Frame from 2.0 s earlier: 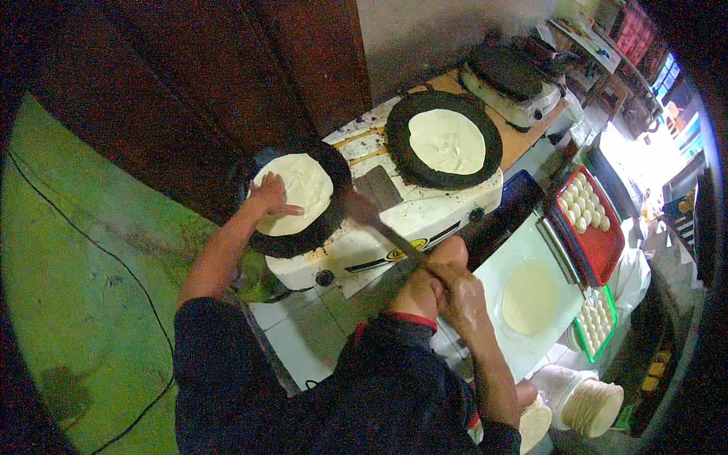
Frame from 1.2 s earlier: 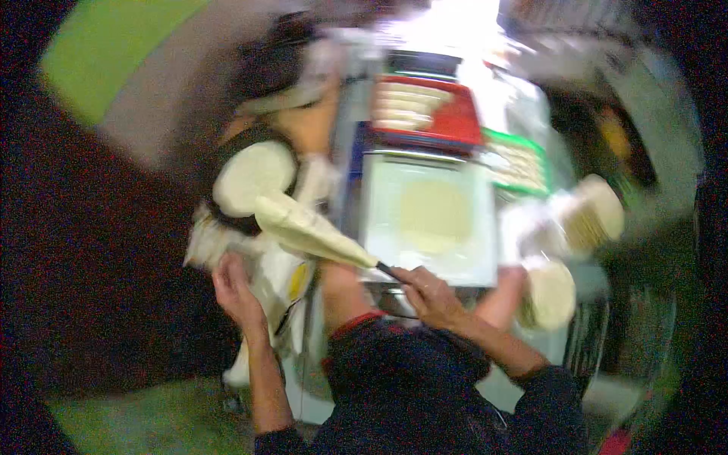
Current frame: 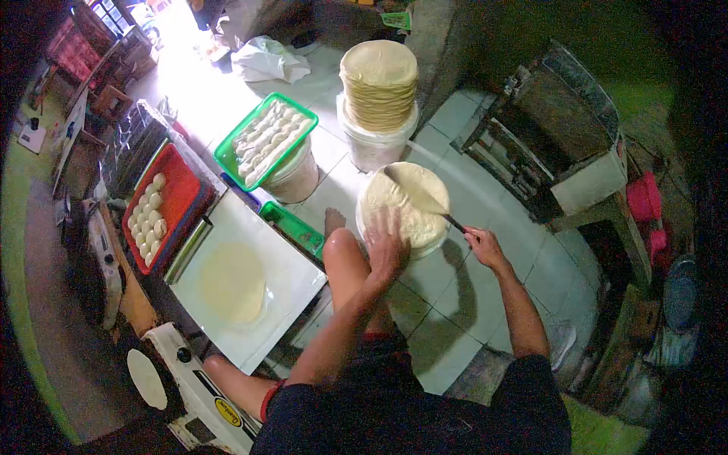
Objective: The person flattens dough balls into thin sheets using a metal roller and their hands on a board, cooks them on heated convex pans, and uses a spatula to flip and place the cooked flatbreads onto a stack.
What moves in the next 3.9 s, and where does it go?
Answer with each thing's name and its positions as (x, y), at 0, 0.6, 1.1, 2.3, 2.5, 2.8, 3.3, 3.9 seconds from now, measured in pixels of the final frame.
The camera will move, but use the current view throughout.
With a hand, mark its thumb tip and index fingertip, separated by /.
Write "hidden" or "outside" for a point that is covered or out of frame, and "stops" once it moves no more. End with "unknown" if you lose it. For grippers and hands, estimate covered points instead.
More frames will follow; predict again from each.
long dark spatula: (441, 214) (412, 216) (309, 251) stops
clear plastic sheet: (245, 284) (245, 284) (246, 277) (168, 199) (168, 199) (168, 199) hidden hidden
round flatbread: (233, 283) (233, 283) (233, 283) (232, 275) (244, 284) (231, 347) outside outside
left hand: (402, 238)/(391, 219) (266, 330)/(257, 317) (220, 300)/(215, 293) (202, 284)/(210, 285) (220, 287)/(235, 292) (226, 349)/(243, 343) outside outside
right hand: (466, 236)/(464, 228) (424, 240)/(430, 227) (276, 267)/(277, 261) (209, 255)/(208, 261) (226, 270)/(211, 276) (199, 352)/(189, 354) outside outside

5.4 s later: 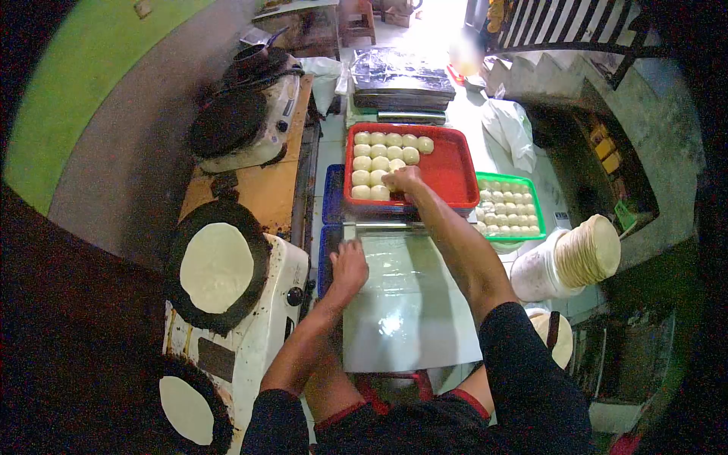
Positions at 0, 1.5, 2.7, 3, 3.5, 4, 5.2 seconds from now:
long dark spatula: (553, 334) (553, 334) (553, 334) (553, 334) (553, 334) (553, 334) (572, 338)
metal roller: (389, 227) (389, 227) (413, 291) (412, 297) (414, 285) (417, 294) (405, 228)
clear plastic sheet: (392, 256) (418, 313) (415, 304) stops
piece of dough: (396, 167) (416, 300) stops
left hand: (360, 260)/(357, 239) (366, 356)/(374, 344) (398, 366)/(402, 363) (395, 368)/(401, 364) (394, 366)/(400, 361) (395, 367)/(401, 363) (430, 282)/(428, 256)
right hand: (383, 180)/(394, 179) (479, 255)/(477, 235) (402, 303)/(401, 279) (400, 306)/(400, 290) (408, 286)/(409, 271) (399, 315)/(391, 302) (542, 328)/(567, 312)

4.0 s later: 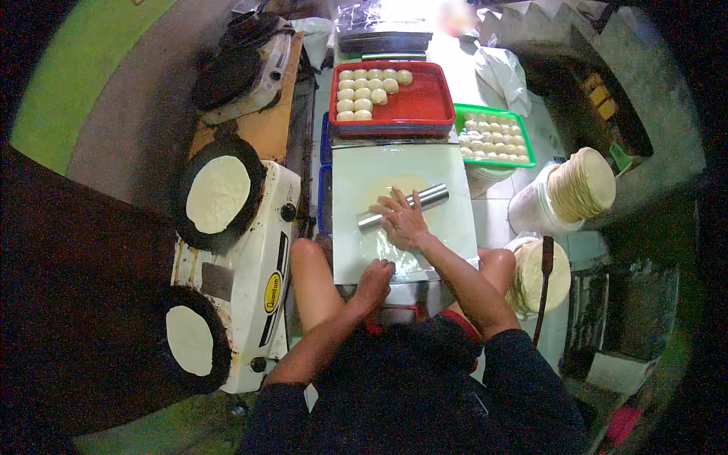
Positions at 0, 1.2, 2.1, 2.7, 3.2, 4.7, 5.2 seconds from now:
long dark spatula: (545, 287) (549, 252) (276, 227) (218, 189) (287, 194) (546, 312) (544, 289)
metal roller: (403, 207) (387, 150) stops
round flatbread: (218, 193) (218, 193) (218, 193) (192, 201) (201, 205) (550, 278) (543, 276)
left hand: (384, 278)/(389, 274) (413, 194)/(410, 170) (350, 248)/(332, 220) (290, 278)/(275, 264) (297, 275)/(289, 262) (539, 277)/(526, 272) (519, 331)/(530, 317)
right hand: (382, 222)/(374, 210) (532, 245)/(556, 228) (319, 242)/(302, 229) (226, 190)/(222, 185) (323, 203)/(313, 195) (551, 324)/(557, 313) (548, 321)/(548, 322)

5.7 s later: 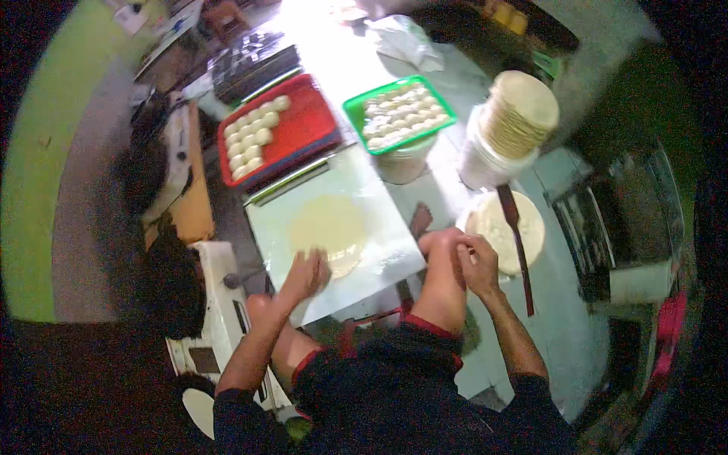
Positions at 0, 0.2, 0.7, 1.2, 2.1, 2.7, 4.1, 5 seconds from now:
clear plastic sheet: (336, 237) (334, 218) (283, 132) (283, 132) (283, 132) (283, 132) (294, 176) (300, 187)
piece of dough: (326, 235) (326, 235) (326, 237) (329, 239) (127, 282) (167, 284) stops
piece of dough: (254, 164) (254, 164) (254, 164) (254, 164) (254, 164) (254, 164) (254, 164) (301, 234)
left hand: (324, 269)/(320, 254) (292, 211)/(287, 202) (297, 221)/(289, 204) (301, 221)/(304, 226) (127, 297)/(129, 292) (162, 281)/(152, 277) (262, 219)/(250, 231) (239, 203)/(238, 201)
right hand: (460, 247)/(458, 239) (379, 234)/(376, 232) (308, 202)/(305, 197) (328, 203)/(326, 206) (137, 272)/(125, 265) (163, 281)/(155, 269) (275, 113)/(281, 117) (303, 236)/(295, 221)

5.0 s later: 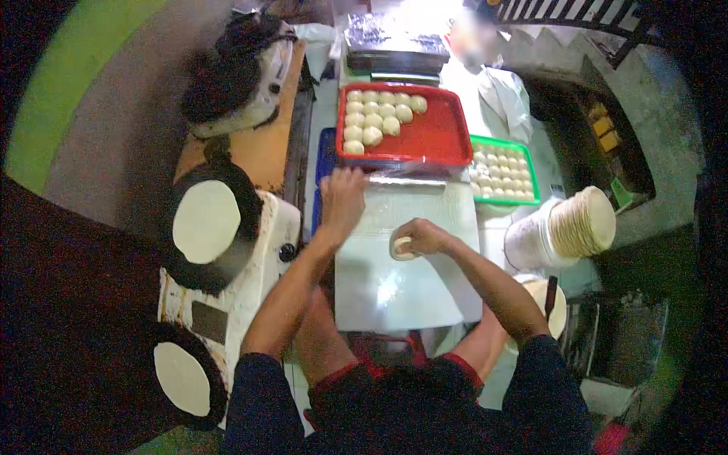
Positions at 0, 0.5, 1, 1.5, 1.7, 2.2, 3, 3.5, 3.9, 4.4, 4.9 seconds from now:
long dark spatula: (551, 298) (551, 298) (551, 298) (551, 298) (551, 298) (551, 298) (551, 298) (551, 298) (551, 298) (551, 298) (542, 328)
metal roller: (405, 182) (405, 182) (405, 182) (403, 260) (398, 240) (401, 239) (410, 242) (410, 250) (423, 250) (402, 202) (416, 181)
clear plastic sheet: (407, 196) (414, 233) (414, 261) (407, 258) (406, 261) (405, 259) (409, 258) (408, 262) (409, 260) (421, 255) (421, 255)
piece of dough: (403, 247) (399, 246) (416, 254) stops
left hand: (362, 184)/(361, 181) (366, 233)/(366, 231) (362, 315)/(366, 302) (395, 321)/(399, 314) (394, 323)/(401, 316) (392, 321)/(398, 315) (392, 324)/(399, 316) (391, 325)/(398, 316) (393, 321)/(398, 314) (410, 289)/(413, 265) (428, 253)/(429, 225)
right hand: (399, 248)/(395, 229) (377, 260)/(390, 229) (487, 223)/(486, 205) (396, 277)/(387, 256) (390, 254)/(382, 234) (391, 244)/(386, 225) (407, 236)/(410, 227) (394, 262)/(385, 233) (410, 271)/(403, 248) (393, 214)/(397, 186) (538, 348)/(559, 343)

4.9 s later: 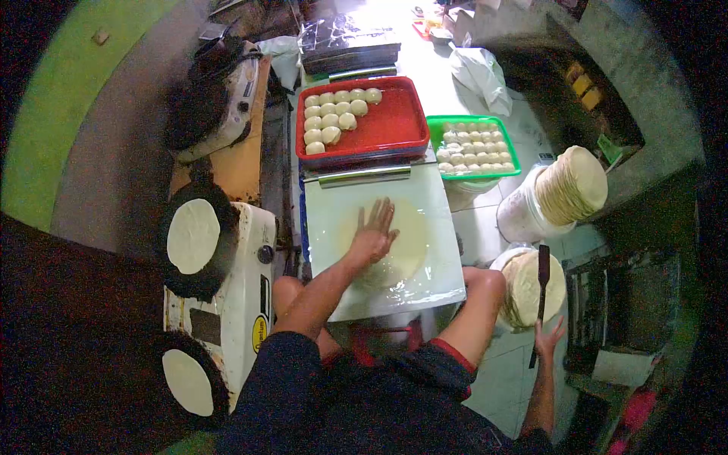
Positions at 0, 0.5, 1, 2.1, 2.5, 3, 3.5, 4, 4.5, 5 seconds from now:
long dark spatula: (540, 301) (354, 270) (204, 368) (216, 366) (244, 341) (566, 332) (550, 333) (537, 305) (540, 298) (540, 298)
clear plastic sheet: (384, 245) (384, 245) (384, 245) (384, 245) (384, 245) (384, 245) (384, 245) (384, 245) (384, 245) (390, 117)
round flatbread: (188, 381) (188, 381) (188, 381) (183, 375) (188, 335) (565, 286) (546, 294) stops
left hand: (397, 238)/(394, 211) (346, 311)/(327, 282) (287, 377)/(280, 365) (184, 375)/(176, 375) (151, 373)/(149, 364) (517, 281)/(521, 285) (547, 304)/(536, 294) (517, 313)/(523, 289) (380, 260)/(378, 245) (381, 150)/(377, 128)
right hand: (538, 323)/(561, 316) (421, 304)/(410, 292) (232, 366)/(216, 363) (237, 365)/(228, 359) (266, 352)/(238, 342) (568, 349)/(574, 333) (555, 345)/(560, 336) (541, 337)/(546, 336) (526, 320)/(526, 317) (385, 195)/(387, 194)

